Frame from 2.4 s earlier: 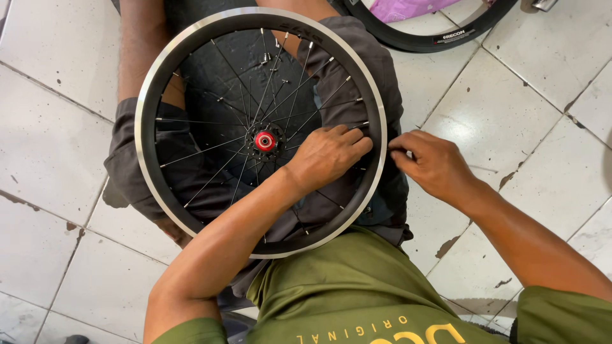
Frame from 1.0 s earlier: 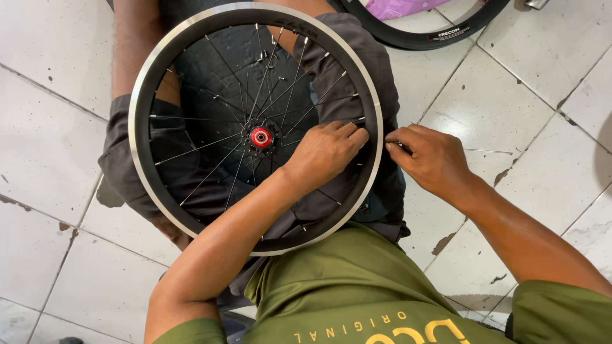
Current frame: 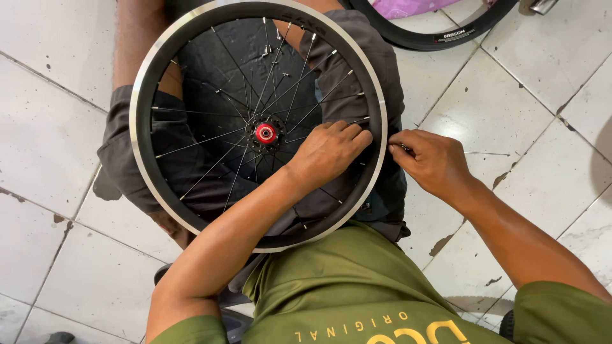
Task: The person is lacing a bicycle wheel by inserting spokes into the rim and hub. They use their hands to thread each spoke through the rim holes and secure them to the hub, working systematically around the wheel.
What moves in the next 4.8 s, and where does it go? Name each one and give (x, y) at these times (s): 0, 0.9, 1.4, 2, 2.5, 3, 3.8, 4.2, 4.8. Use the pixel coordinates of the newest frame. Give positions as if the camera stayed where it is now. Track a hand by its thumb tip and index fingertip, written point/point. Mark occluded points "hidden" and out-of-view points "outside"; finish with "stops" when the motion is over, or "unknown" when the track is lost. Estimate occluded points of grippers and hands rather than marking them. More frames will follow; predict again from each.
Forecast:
thin metal spoke tool: (447, 150) (440, 150) (442, 143) (453, 139) (436, 156) (433, 150) (429, 151) (437, 155) (446, 147)
right hand: (392, 143)/(390, 145) (397, 149)/(389, 145) (392, 145)/(390, 140) (398, 142)/(395, 142) (392, 149)/(391, 155) (384, 151)/(391, 149) (389, 144)/(387, 147) (402, 149)/(396, 142) (406, 146)/(402, 143)

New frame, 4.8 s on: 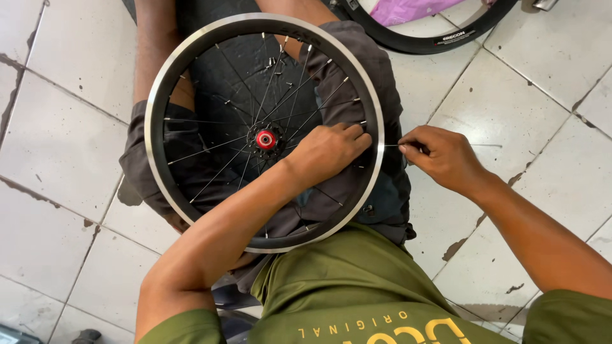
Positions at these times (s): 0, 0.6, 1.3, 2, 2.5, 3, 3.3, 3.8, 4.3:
thin metal spoke tool: (444, 145) (451, 133) (457, 149) (438, 147) (426, 161) (406, 143) (402, 148) (390, 181) (399, 167)
left hand: (360, 141)/(357, 146) (368, 141)/(363, 149) (364, 139)/(362, 141) (360, 146)/(354, 145) (362, 165)/(353, 166) (301, 96)/(301, 102) (348, 127)/(343, 129) (334, 157)/(336, 153) (362, 135)/(355, 136)
right hand: (404, 146)/(401, 143) (408, 143)/(407, 140) (404, 154)/(407, 150) (406, 142)/(405, 143) (387, 161)/(387, 162) (375, 143)/(389, 139) (373, 145)/(384, 146) (364, 179)/(375, 180) (373, 166)/(386, 166)

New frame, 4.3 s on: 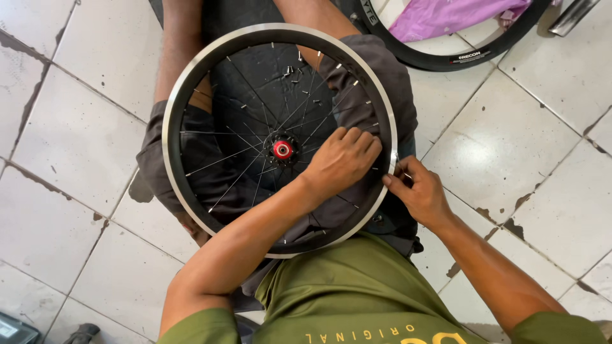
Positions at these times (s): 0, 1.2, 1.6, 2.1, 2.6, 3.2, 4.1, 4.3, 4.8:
thin metal spoke tool: (411, 180) (414, 183) (414, 184) (452, 172) (457, 168) (456, 167) (459, 165) stops
right hand: (385, 177)/(397, 178) (383, 181)/(397, 181) (383, 182)/(397, 183) (422, 162)/(417, 162) (414, 158)/(412, 157) stops

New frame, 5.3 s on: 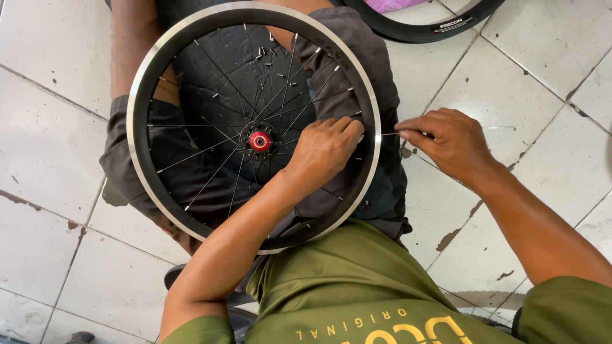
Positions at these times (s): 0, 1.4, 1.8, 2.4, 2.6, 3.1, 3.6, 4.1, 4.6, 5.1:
thin metal spoke tool: (448, 130) (439, 138) (440, 135) (435, 140) (442, 141) (438, 136) (441, 138) stops
right hand: (404, 131)/(399, 127) (405, 143)/(404, 143) (406, 141)/(409, 146) (402, 147)/(405, 149) (398, 138)/(401, 139) (402, 129)/(405, 129) (404, 131)/(405, 132) (400, 135)/(403, 134) (401, 139)/(404, 136) (403, 133)/(403, 130)

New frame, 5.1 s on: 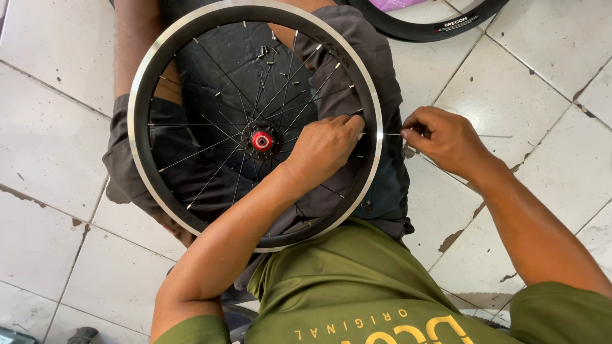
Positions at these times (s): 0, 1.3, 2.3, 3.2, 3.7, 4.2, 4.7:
thin metal spoke tool: (447, 135) (447, 140) (450, 136) (440, 136) (444, 128) (449, 131) (447, 122)
left hand: (355, 132)/(353, 133) (365, 135)/(358, 140) (356, 134)/(355, 136) (357, 134)/(354, 139) (360, 140)/(354, 139) (358, 150)/(356, 135) (361, 134)/(357, 137)
right hand: (406, 134)/(407, 131) (393, 139)/(396, 140) (386, 139)/(397, 136) (385, 140)/(393, 135) (390, 134)/(387, 132) (388, 133)/(387, 130) (387, 129)/(385, 126)

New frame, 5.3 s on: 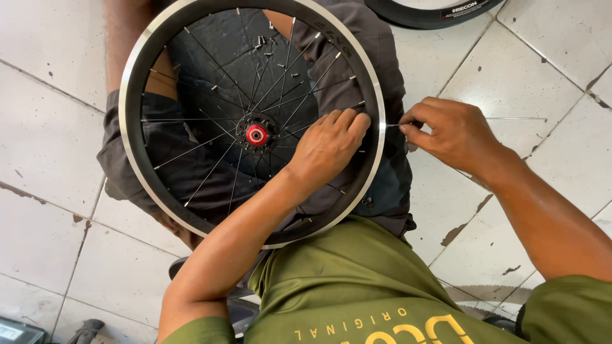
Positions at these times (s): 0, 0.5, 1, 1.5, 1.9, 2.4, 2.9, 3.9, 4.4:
thin metal spoke tool: (466, 120) (448, 142) (447, 122) (407, 119) (397, 170) (451, 139) (446, 137) (450, 123) (441, 132)
left hand: (361, 127)/(357, 127) (374, 153)/(365, 149) (344, 126)/(329, 141) (349, 90)/(345, 95) (360, 131)/(358, 128) (359, 130)/(354, 129) (359, 129)/(354, 131) stops
right hand: (403, 126)/(406, 125) (394, 148)/(392, 145) (386, 128)/(388, 125) (377, 114)/(387, 112) (370, 168)/(379, 165) (402, 130)/(403, 130) (388, 131)/(390, 132) (385, 128)/(388, 127) (389, 134)/(390, 131)

